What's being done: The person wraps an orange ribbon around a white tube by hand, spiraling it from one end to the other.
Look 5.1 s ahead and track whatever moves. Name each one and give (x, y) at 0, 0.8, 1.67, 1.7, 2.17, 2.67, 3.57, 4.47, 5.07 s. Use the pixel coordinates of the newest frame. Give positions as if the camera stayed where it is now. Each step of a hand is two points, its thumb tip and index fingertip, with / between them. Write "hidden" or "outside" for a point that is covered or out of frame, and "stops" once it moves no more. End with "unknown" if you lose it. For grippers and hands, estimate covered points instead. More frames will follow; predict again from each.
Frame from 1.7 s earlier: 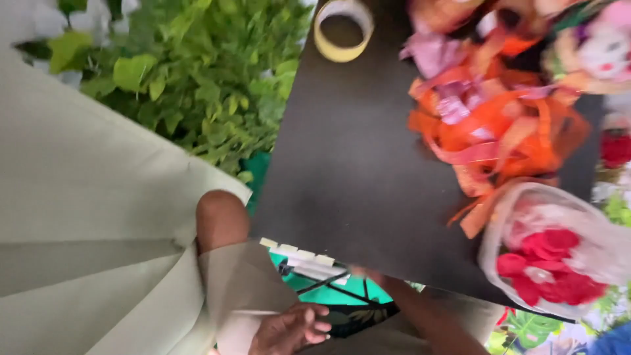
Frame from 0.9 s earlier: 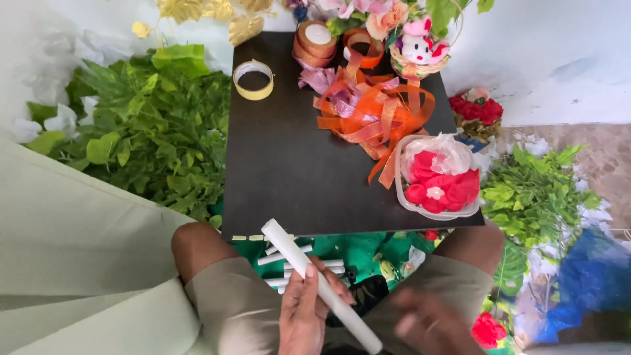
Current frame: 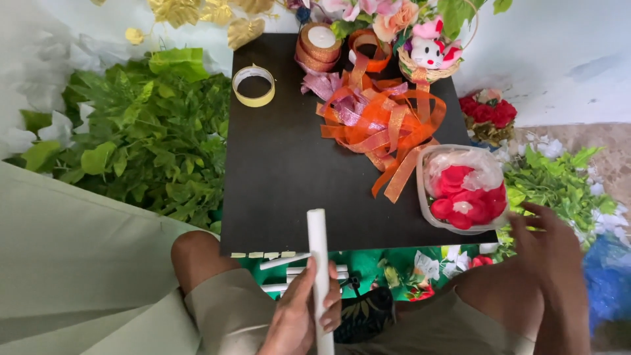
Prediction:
white paper tube: (321, 286) (386, 297) (310, 248) (307, 247) (293, 231) (277, 240) (297, 256) (288, 271) (280, 272)
orange ribbon strip: (402, 146) (402, 146) (383, 148) (383, 147) hidden hidden (320, 239) (302, 242) (300, 242)
left hand: (314, 265)/(337, 281) (301, 303)/(371, 276) (307, 224)/(333, 232) (303, 222)/(330, 229) (289, 202)/(312, 212) (276, 205)/(303, 210) (306, 227)/(321, 242) (300, 228)/(315, 256) (295, 220)/(312, 254)
right hand: (514, 222)/(517, 213) (388, 288)/(375, 297) (384, 173)/(380, 161) (386, 164)/(383, 153) unknown

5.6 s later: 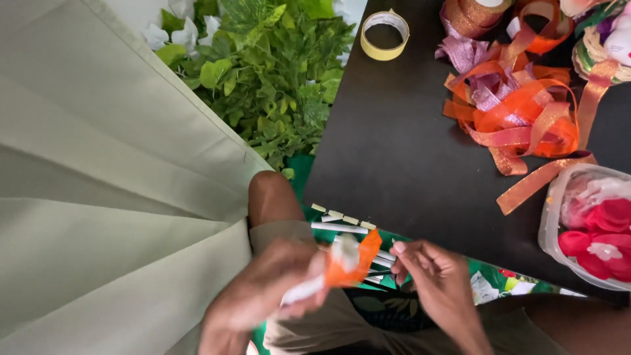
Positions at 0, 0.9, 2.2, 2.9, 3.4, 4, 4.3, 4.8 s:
white paper tube: (314, 283) (308, 268) (385, 242) (384, 236) (383, 232) (379, 232) (384, 232) (387, 234)
orange ribbon strip: (357, 261) (346, 252) (446, 215) (437, 216) (433, 215) (431, 214) (437, 215) (437, 216)
small piece of masking tape: (368, 225) (366, 225) (451, 200) (442, 192) (441, 186) (438, 185) (445, 187) (447, 189)
left hand: (329, 253)/(325, 291) (339, 250)/(326, 275) (445, 215)/(394, 244) (441, 210)/(389, 238) (438, 201)/(388, 231) (435, 200)/(390, 230) (442, 200)/(394, 228) (440, 201)/(403, 234)
right hand: (398, 246)/(392, 252) (375, 230)/(376, 236) (463, 220)/(468, 211) (449, 213)/(459, 202) (448, 204)/(462, 184) (448, 198)/(446, 190) (453, 196)/(444, 200) (448, 203)/(446, 200)

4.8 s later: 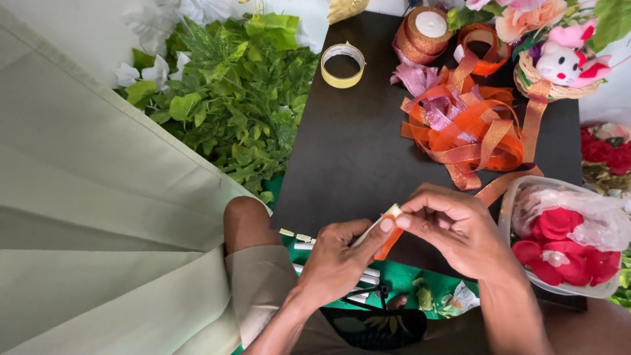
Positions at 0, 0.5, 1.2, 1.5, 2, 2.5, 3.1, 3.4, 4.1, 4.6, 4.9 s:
white paper tube: (343, 257) (353, 264) (360, 267) (367, 271) (373, 272) (372, 260) (373, 266) (377, 265) (385, 276) (382, 273) (379, 269)
orange ribbon strip: (389, 237) (387, 234) (398, 233) (405, 234) (412, 234) (411, 230) (406, 216) (404, 214) (407, 223) stops
left hand: (389, 223)/(360, 256) (381, 210)/(376, 255) (382, 198)/(378, 252) (391, 197)/(381, 253) (397, 196)/(387, 255) (396, 210)/(380, 254) (393, 200)/(384, 253) (393, 202)/(387, 254) (390, 195)/(412, 273) (397, 198)/(397, 261) (398, 221)/(408, 269)
right hand: (398, 223)/(397, 221) (401, 229)/(398, 202) (395, 218)/(401, 227) (400, 218)/(407, 229) (406, 220)/(397, 213) (405, 217)/(403, 218) (406, 214)/(419, 234) (405, 214)/(417, 230) (414, 227)/(401, 232) (410, 231)/(399, 228) (410, 231)/(393, 232)

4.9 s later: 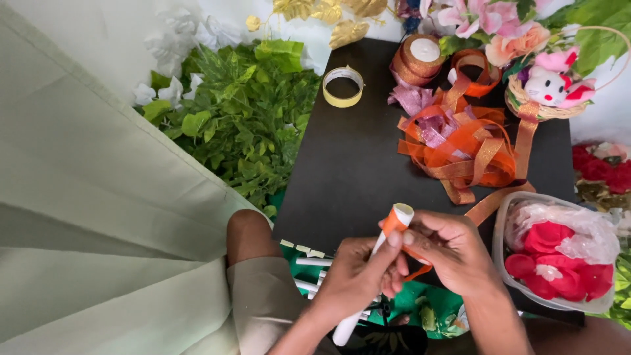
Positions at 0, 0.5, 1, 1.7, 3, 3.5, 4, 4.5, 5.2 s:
white paper tube: (373, 274) (365, 266) (373, 272) (374, 268) (373, 262) (373, 265) (371, 253) (373, 255) (378, 257)
orange ribbon strip: (398, 232) (391, 220) (392, 222) (392, 221) (386, 214) (384, 219) (386, 210) (384, 211) (387, 217)
left hand: (391, 227)/(402, 275) (381, 218)/(378, 260) (381, 207)/(383, 256) (383, 201)/(383, 252) (372, 196)/(378, 248) (376, 198)/(377, 253) (375, 207)/(380, 251) (374, 198)/(380, 245) (379, 203)/(389, 254)
right hand: (402, 237)/(387, 239) (394, 233)/(392, 232) (397, 227)/(408, 246) (395, 226)/(390, 226) (392, 225)/(395, 234) (391, 229)/(379, 220) (386, 223)/(381, 224) (390, 221)/(395, 233) (392, 226)/(382, 233)

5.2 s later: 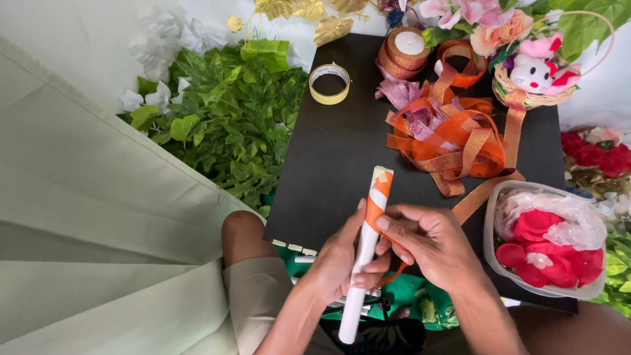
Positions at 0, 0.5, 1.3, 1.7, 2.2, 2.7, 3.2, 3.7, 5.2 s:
white paper tube: (366, 254) (360, 246) (362, 248) (362, 236) (358, 238) (362, 239) (367, 227) (358, 230) (357, 221)
orange ribbon strip: (374, 214) (373, 208) (371, 214) (374, 204) (367, 209) (369, 209) (375, 202) (367, 207) (362, 207)
left hand: (366, 200)/(376, 251) (360, 205)/(371, 244) (362, 198)/(372, 250) (365, 207)/(374, 246) (354, 197)/(363, 241) (359, 197)/(367, 244) (366, 206)/(376, 244) (354, 198)/(363, 240) (348, 198)/(361, 238)
right hand: (379, 223)/(370, 231) (374, 219)/(368, 225) (376, 224)/(370, 216) (374, 218)/(364, 222) (374, 219)/(374, 237) (375, 222)/(362, 218) (377, 218)/(365, 219) (372, 219)/(377, 235) (369, 218)/(374, 236)

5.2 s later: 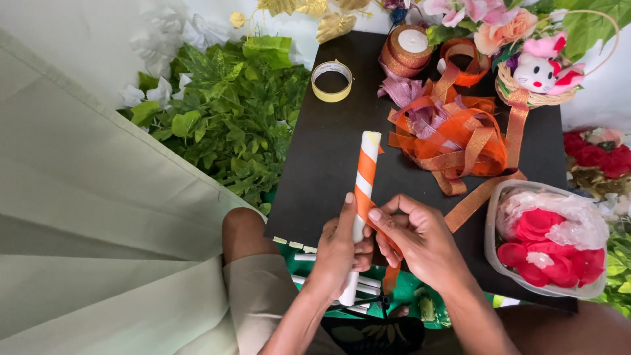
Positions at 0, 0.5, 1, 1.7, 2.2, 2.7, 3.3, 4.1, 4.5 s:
white paper tube: (359, 218) (363, 220) (365, 218) (361, 214) (361, 216) (364, 217) (365, 206) (365, 207) (370, 205)
left hand: (350, 195)/(363, 236) (355, 192)/(365, 238) (358, 195)/(371, 243) (352, 200)/(360, 242) (353, 195)/(358, 241) (357, 197)/(357, 245) (360, 203)/(365, 243) (357, 197)/(364, 240) (362, 199)/(371, 245)
right hand: (370, 215)/(376, 233) (372, 217)/(377, 233) (370, 219)/(359, 222) (369, 216)/(374, 228) (370, 218)/(375, 235) (371, 220)/(363, 227) (370, 214)/(374, 223) (372, 216)/(378, 231) (372, 218)/(363, 225)

